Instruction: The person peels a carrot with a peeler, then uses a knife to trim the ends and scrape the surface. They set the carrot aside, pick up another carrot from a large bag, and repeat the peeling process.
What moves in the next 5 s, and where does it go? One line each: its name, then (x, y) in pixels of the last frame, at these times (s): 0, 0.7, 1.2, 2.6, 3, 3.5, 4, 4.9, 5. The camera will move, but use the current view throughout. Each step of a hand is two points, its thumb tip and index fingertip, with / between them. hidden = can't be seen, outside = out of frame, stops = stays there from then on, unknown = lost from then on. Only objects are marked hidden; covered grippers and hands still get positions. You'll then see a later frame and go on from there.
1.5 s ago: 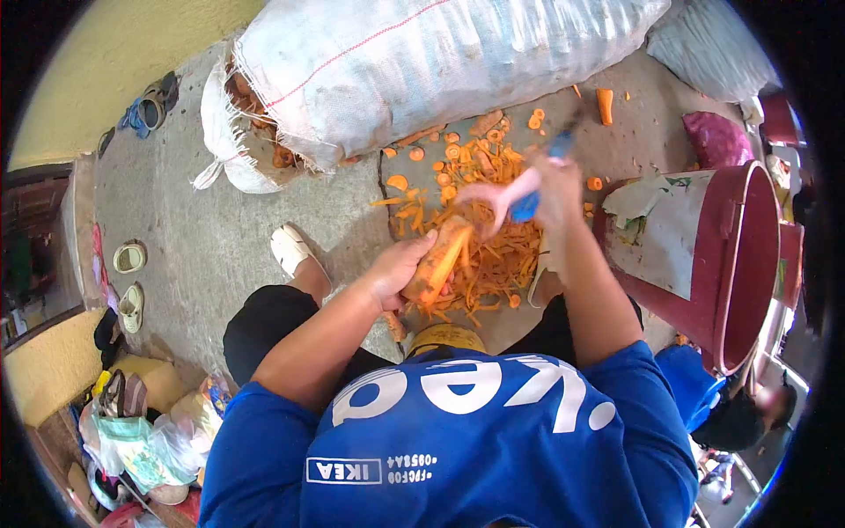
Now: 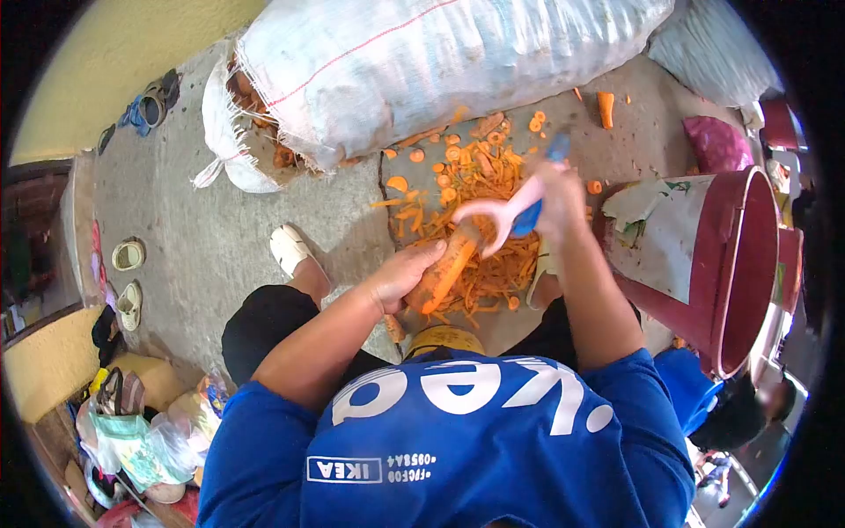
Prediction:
thick orange carrot: (446, 268) (441, 263) (433, 257) (438, 273) (442, 269) (439, 263) (432, 255) (440, 245) (441, 262)
pink Y-shaped peeler: (506, 213) (493, 213) (493, 209) (493, 223) (506, 196) (518, 187) (480, 211) (462, 268) (489, 218)
blue-handled knife: (553, 158) (544, 164) (547, 161) (538, 164) (561, 153) (570, 153) (534, 166) (499, 185) (534, 164)
left hand: (440, 240)/(458, 254) (436, 234)/(458, 252) (428, 232)/(451, 244) (436, 240)/(455, 262) (439, 244)/(457, 265) (431, 234)/(454, 252) (424, 220)/(445, 226) (430, 226)/(455, 240) (433, 236)/(454, 247)
right hand: (533, 156)/(539, 163) (521, 165)/(527, 170) (519, 164)/(526, 165) (519, 165)/(528, 167) (536, 154)/(544, 154) (549, 144)/(554, 151) (508, 161)/(515, 171) (470, 209)/(481, 209) (509, 170)/(515, 175)

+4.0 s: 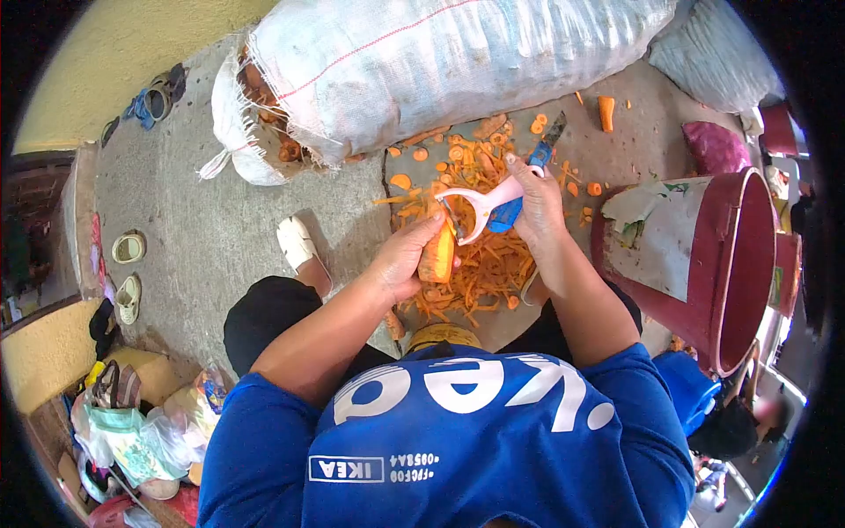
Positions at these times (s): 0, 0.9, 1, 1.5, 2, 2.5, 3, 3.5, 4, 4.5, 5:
pink Y-shaped peeler: (485, 203) (467, 257) (493, 212) (521, 178) (481, 232) (481, 230) (507, 195) (522, 182) (496, 223) (485, 233) (481, 230)
blue-handled knife: (537, 161) (504, 178) (537, 160) (576, 152) (519, 172) (523, 171) (558, 154) (580, 148) (540, 161) (532, 165) (515, 166)
left hand: (430, 211)/(450, 218) (436, 217)/(460, 232) (438, 227)/(458, 239) (436, 228)/(453, 244) (440, 230)/(458, 242) (439, 226)/(457, 236) (439, 229)/(455, 236) (439, 235)/(458, 248) (433, 228)/(451, 234) (434, 226)/(457, 232) (435, 224)/(458, 232)
right hand: (512, 156)/(519, 166) (476, 200)/(486, 201) (513, 165)/(518, 170) (546, 150)/(550, 154) (493, 183)/(504, 187) (495, 180)/(503, 182) (530, 158)/(537, 163) (551, 149)/(557, 152) (513, 169)/(521, 170) (502, 178)/(511, 173) (501, 172)/(508, 175)

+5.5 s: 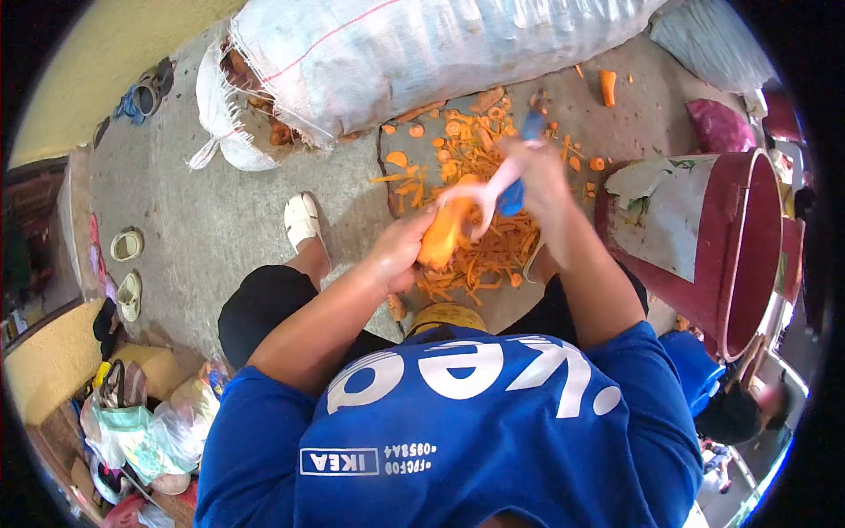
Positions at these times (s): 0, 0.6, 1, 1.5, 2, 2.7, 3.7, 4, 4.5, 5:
thick orange carrot: (449, 223) (436, 212) (419, 206) (437, 203) (427, 201) (425, 214) (429, 205) (429, 213) (435, 203) (427, 250)
pink Y-shaped peeler: (488, 193) (513, 202) (492, 216) (487, 228) (483, 238) hidden hidden (545, 220) (498, 255) (478, 287)
blue-handled knife: (531, 131) (528, 141) (478, 195) (462, 216) (474, 173) (461, 199) (462, 195) (465, 193) (484, 184) (473, 209)
left hand: (432, 204)/(454, 213) (435, 212)/(442, 204) (432, 218)/(428, 202) (450, 222)/(444, 192) (446, 203)/(439, 175) (442, 230)/(437, 221) (441, 227)/(435, 207) (447, 231)/(444, 216) (452, 228)/(439, 196) (442, 277)/(429, 241)
right hand: (509, 139)/(518, 141) (509, 160)/(523, 158) (488, 213)/(498, 205) (475, 236)/(482, 232) (465, 207)/(474, 198) (478, 209)/(484, 202) (486, 202)/(491, 197) (490, 199)/(493, 194) (480, 222)/(487, 215) (459, 253)/(454, 230)

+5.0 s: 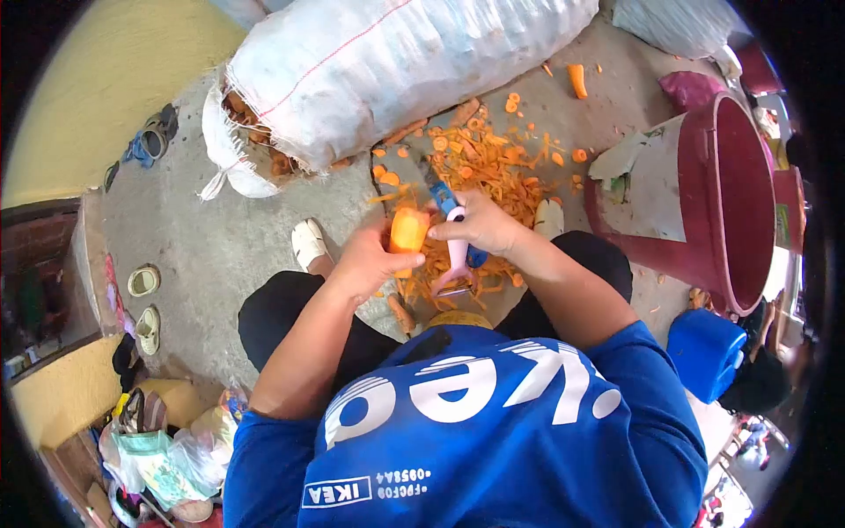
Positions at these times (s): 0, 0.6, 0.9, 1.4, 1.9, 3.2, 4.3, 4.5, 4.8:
thick orange carrot: (407, 235) (417, 204) (416, 204) (414, 211) (421, 204) (417, 196) (426, 206) stops
pink Y-shaped peeler: (458, 264) (467, 207) (490, 207) (525, 207) (472, 203) (465, 213) (464, 214) (465, 213) (475, 217)
blue-handled knife: (442, 195) (449, 195) (446, 196) (445, 198) (458, 191) (449, 199) (447, 203) (448, 202) (478, 191)
left hand: (421, 256)/(409, 229) (439, 217)/(436, 206) (437, 214)/(434, 211) (432, 228)/(430, 214) (432, 226)/(424, 200) (444, 213)/(426, 191) (439, 227)/(435, 203) stops
right hand: (435, 234)/(430, 217) (462, 203)/(471, 194) (470, 200)/(473, 194) (469, 200)/(471, 196) (465, 198)/(473, 190) (461, 208)/(468, 197) (462, 208)/(467, 195) (468, 205)/(472, 199) (489, 201)/(490, 196)

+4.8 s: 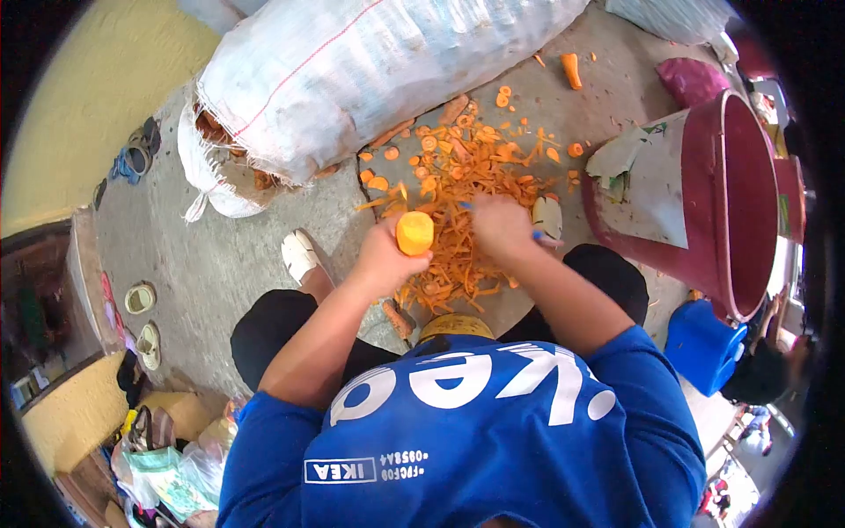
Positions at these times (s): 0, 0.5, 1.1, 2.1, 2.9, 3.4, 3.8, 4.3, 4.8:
thick orange carrot: (415, 234) (741, 168) hidden hidden hidden hidden hidden hidden hidden
long orange carrot: hidden hidden hidden (255, 181) (405, 212) (415, 237) (422, 234) (417, 233) (420, 246)
pink Y-shaped peeler: (466, 237) (483, 242) (500, 246) (459, 214) (461, 208) (475, 189) (494, 168) (477, 188) (486, 171)
blue-handled knife: (469, 206) (462, 212) (454, 218) (444, 193) (501, 130) (528, 127) (554, 120) (532, 127) (553, 115)
left hand: (430, 252)/(423, 230) (732, 193)/(721, 146) (269, 177)/(269, 178) (230, 195)/(227, 182) (385, 203)/(411, 204) (401, 220)/(425, 228) (404, 223)/(427, 232) (401, 219)/(426, 223) (412, 227)/(431, 230)
right hand: (480, 216)/(482, 211) (469, 221)/(472, 201) (480, 232)/(478, 227) (446, 221)/(453, 208) (474, 142)/(481, 145) (498, 131)/(507, 138) (526, 123)/(534, 130) (503, 130)/(510, 134) (518, 116)/(527, 123)

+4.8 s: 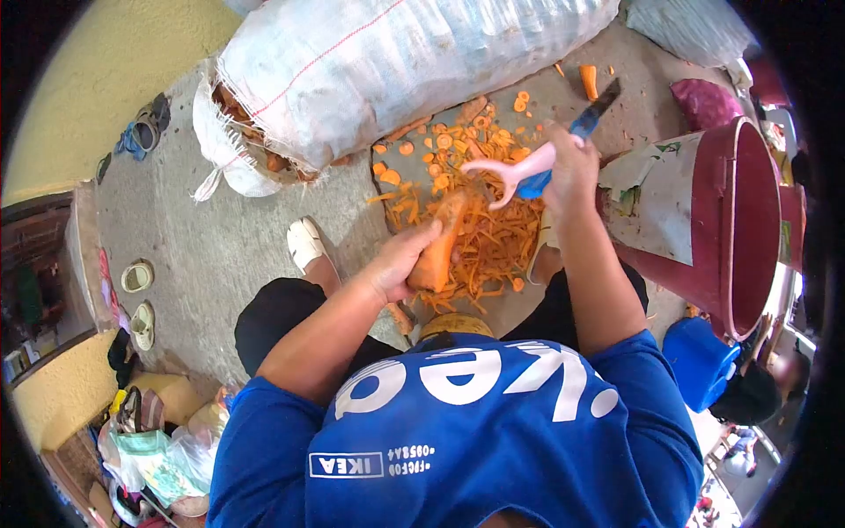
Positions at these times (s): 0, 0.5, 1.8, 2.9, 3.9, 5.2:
pink Y-shaped peeler: (512, 174) (504, 189) (517, 173) (503, 184) (513, 177) (493, 201)
blue-handled knife: (582, 127) (554, 139) (576, 131) (560, 128) (574, 133) (537, 146)
right hand: (549, 124)/(556, 131) (527, 140)/(534, 146) (549, 128)/(551, 134) (531, 133)/(538, 138) (546, 132)/(555, 140) (514, 152)/(520, 156)

